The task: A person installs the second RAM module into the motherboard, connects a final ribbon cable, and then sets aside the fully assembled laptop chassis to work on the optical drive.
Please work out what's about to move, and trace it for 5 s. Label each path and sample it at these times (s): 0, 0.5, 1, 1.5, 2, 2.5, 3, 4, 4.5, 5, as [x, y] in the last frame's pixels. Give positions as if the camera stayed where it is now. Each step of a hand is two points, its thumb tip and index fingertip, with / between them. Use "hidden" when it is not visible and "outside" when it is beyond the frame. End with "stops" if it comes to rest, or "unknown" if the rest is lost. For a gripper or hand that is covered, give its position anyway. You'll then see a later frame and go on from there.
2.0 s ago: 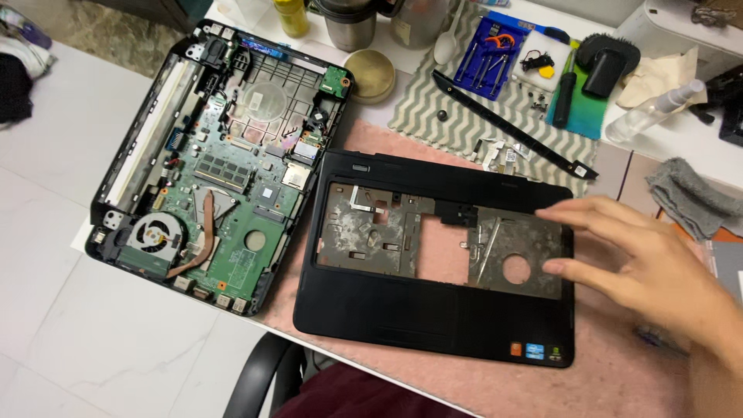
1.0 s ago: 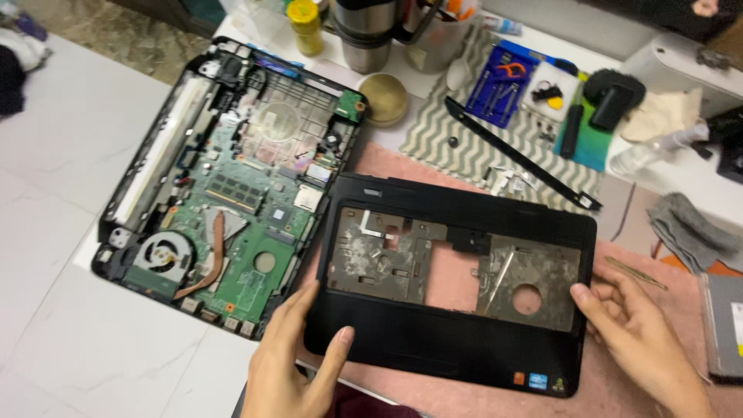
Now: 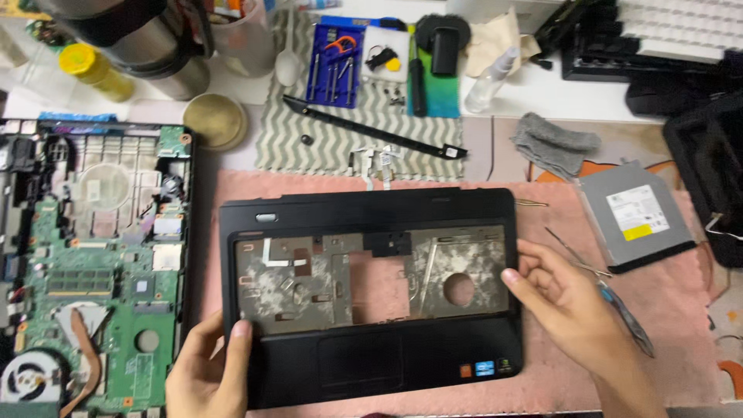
black laptop palmrest cover: [371, 296] [379, 289] [382, 295] [370, 304] [377, 297] [353, 296] [353, 296] [353, 296] [353, 296] hidden
laptop chassis with green motherboard: [91, 273] [91, 273] [91, 273] [91, 273] [91, 273] [91, 273] [129, 261] [111, 266] [223, 283] [352, 306]
left hand: [243, 333]/[235, 313] [246, 327]/[238, 306] [246, 351]/[252, 326] [244, 350]/[237, 320] [256, 353]/[234, 323] [131, 398]/[129, 387] outside outside outside [86, 341]/[156, 317]
right hand: [512, 286]/[508, 253] [517, 282]/[516, 238] [508, 260]/[502, 233] [493, 284]/[484, 254] [500, 276]/[501, 250] [466, 256]/[455, 223] [454, 250]/[450, 224] [471, 242]/[464, 214] [470, 223]/[449, 215] [532, 286]/[477, 245]

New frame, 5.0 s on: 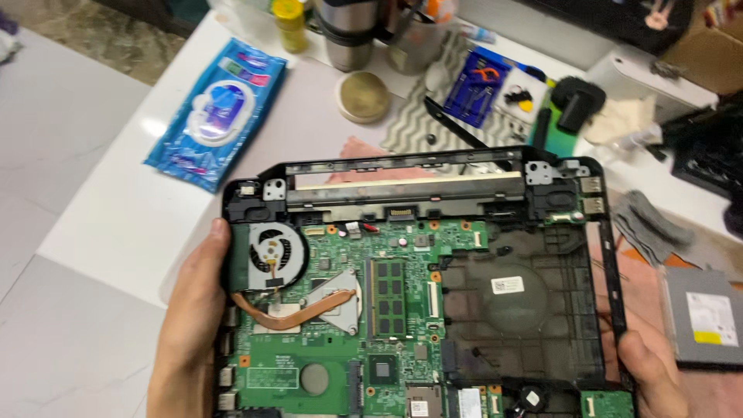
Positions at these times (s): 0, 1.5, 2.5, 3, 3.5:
laptop chassis with green motherboard: [418, 296] [451, 296] [443, 307] [479, 307] [486, 307]
left hand: [222, 225]/[267, 232] [264, 251]/[319, 232] [234, 289]/[290, 252] [270, 280]/[314, 220] [301, 262]/[302, 266]
right hand: [628, 329]/[563, 282] [608, 298]/[578, 298] [644, 327]/[642, 279] unknown

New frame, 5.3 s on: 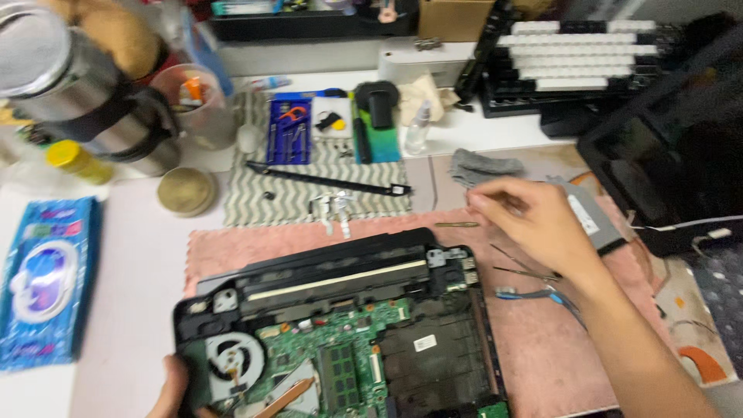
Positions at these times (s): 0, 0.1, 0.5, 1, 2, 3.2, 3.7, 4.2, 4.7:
laptop chassis with green motherboard: hidden [344, 354] [347, 371] [347, 366] [342, 360] stops
long black hinge cover strip: [327, 182] [327, 182] [337, 178] [375, 183] [310, 265] [331, 258] stops
right hand: [478, 205]/[471, 201] [433, 196]/[427, 187] [393, 195]/[394, 187] [427, 196]/[425, 184] [420, 257]/[415, 251] [421, 265]/[418, 239] [422, 263]/[419, 248] [423, 259]/[423, 256] [422, 262]/[421, 254]

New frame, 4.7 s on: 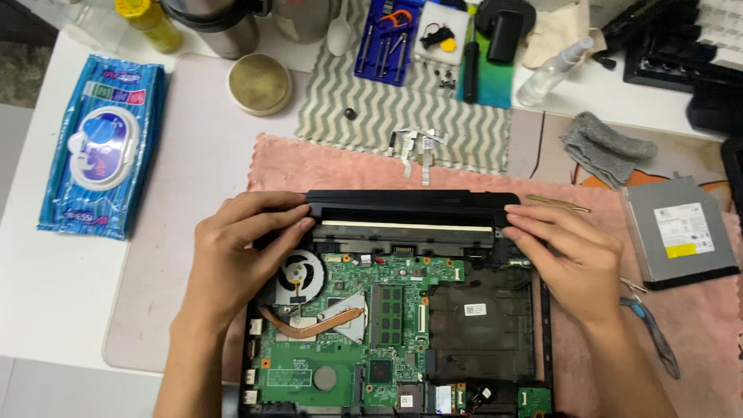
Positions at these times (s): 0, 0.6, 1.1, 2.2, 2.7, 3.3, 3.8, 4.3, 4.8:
left hand: [309, 229]/[310, 221] [304, 231]/[299, 189] [300, 230]/[298, 213] [297, 228]/[302, 219] [298, 230]/[308, 226] [306, 231]/[307, 220] [340, 211]/[340, 213] [339, 211]/[342, 203] [338, 215]/[348, 205]
right hand: [508, 233]/[510, 225] [512, 231]/[513, 225] [504, 221]/[503, 208] [508, 233]/[507, 229] [503, 234]/[506, 229] [506, 234]/[504, 221] [509, 234]/[506, 224] [506, 235]/[503, 224] [454, 219]/[444, 211]

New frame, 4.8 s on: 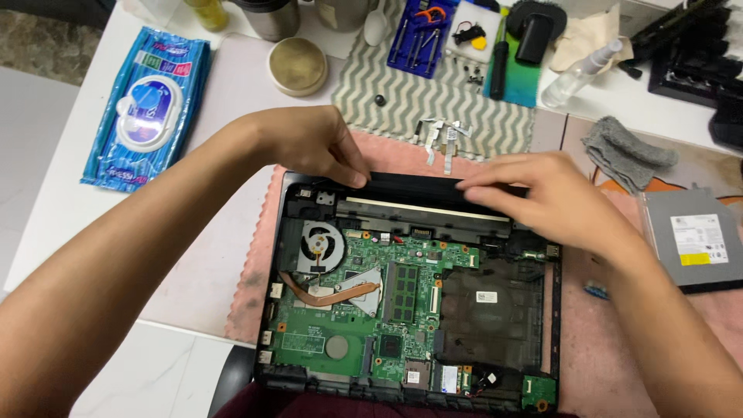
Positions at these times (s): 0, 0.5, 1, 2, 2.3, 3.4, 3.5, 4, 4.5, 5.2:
long black hinge cover strip: [420, 192] [421, 192] [425, 192] [424, 189] [427, 188] [424, 192] [424, 191] [419, 188] [422, 189] [406, 179]
left hand: [358, 191]/[368, 184] [358, 194]/[373, 188] [379, 197]/[385, 194] [414, 194]/[409, 199] [388, 180]/[386, 185] [313, 208]/[319, 184] [283, 218]/[288, 188] [281, 279]/[274, 255] [266, 279]/[278, 262] [227, 275]/[278, 267]
right hand: [471, 201]/[461, 194] [468, 215]/[464, 200] [472, 207]/[462, 202] [438, 196]/[434, 208] [482, 195]/[468, 193] [543, 230]/[532, 209] [559, 243]/[551, 221] [540, 289]/[529, 289] [553, 292]/[544, 276] [557, 267]/[539, 250]

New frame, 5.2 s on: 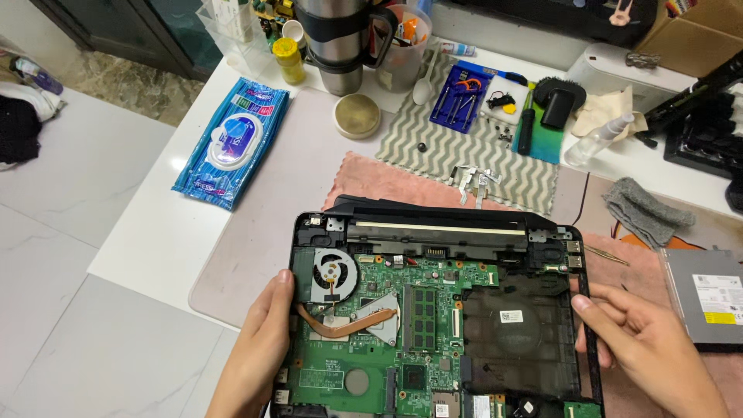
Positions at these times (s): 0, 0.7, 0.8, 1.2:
laptop chassis with green motherboard: [434, 319] [475, 306] [478, 304] [492, 292]
long black hinge cover strip: [441, 215] [473, 203] [477, 201] [506, 187]
left hand: [287, 275]/[325, 277] [338, 244]/[350, 203] [341, 245]/[372, 230] [352, 243]/[392, 247]
right hand: [579, 310]/[561, 294] [618, 306]/[589, 300] [622, 305]/[593, 295] [634, 297]/[610, 289]

